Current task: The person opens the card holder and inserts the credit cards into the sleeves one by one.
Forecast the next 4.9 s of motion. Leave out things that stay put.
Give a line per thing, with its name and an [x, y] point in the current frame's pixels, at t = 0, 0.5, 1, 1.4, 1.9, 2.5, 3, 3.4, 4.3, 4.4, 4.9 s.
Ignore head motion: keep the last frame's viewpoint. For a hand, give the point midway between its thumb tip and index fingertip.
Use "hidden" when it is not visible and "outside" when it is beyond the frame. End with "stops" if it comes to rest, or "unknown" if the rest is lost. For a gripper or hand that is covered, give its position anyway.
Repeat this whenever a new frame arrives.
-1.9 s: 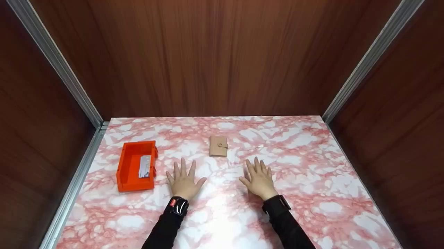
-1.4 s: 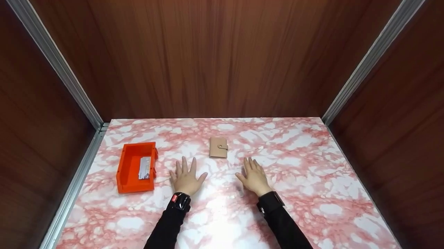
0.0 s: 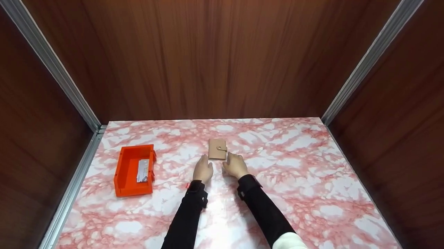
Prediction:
tan leather card holder: [217, 149] [217, 149] [217, 151] [217, 156] [219, 161] [221, 171] [223, 179] [223, 182] stops
left hand: [212, 156] [216, 156] [217, 155] [214, 159] [215, 164] [218, 175] [220, 183] [220, 189] stops
right hand: [229, 157] [227, 158] [226, 155] [229, 156] [231, 161] [234, 172] [236, 180] [237, 185] [237, 182] [235, 180] [231, 180]

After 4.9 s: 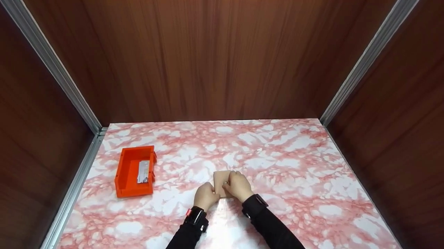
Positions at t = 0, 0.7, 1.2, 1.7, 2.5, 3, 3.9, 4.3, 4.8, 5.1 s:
right hand: [231, 181] [231, 181] [232, 180] [233, 180] [237, 176] [243, 175] [247, 180] stops

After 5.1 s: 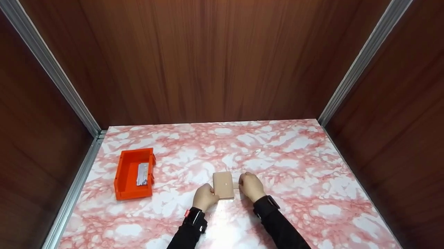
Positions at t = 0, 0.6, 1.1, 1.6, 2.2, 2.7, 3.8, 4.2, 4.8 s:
left hand: [218, 193] [218, 190] [226, 185] [232, 188] [233, 189] [235, 188] [232, 188] [230, 189] [220, 185]

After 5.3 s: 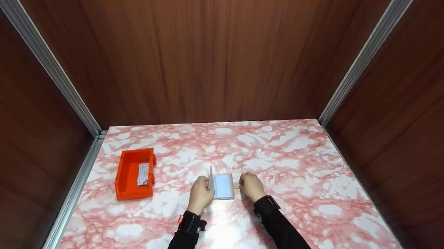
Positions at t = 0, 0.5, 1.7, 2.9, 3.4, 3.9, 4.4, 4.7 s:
left hand: [213, 183] [207, 185] [197, 193] [197, 193] [197, 192] [197, 193] [201, 189] [200, 186]
right hand: [245, 183] [245, 183] [245, 183] [239, 181] [231, 189] [230, 193] stops

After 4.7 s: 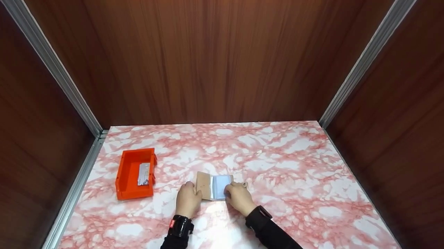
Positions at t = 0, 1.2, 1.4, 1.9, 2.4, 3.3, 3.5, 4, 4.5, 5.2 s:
left hand: [200, 187] [151, 163] [147, 164] [145, 171] [145, 174] [145, 176] stops

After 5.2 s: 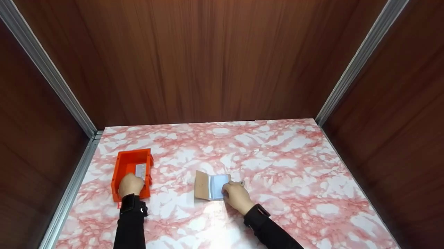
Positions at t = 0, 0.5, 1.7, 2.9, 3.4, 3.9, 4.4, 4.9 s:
pale printed credit card: [141, 171] [140, 171] [141, 171] [138, 163] [159, 161] [177, 166] [192, 175] [202, 181]
left hand: [141, 179] [142, 179] [141, 172] [136, 165] [156, 163] [173, 167] [189, 176] [200, 180]

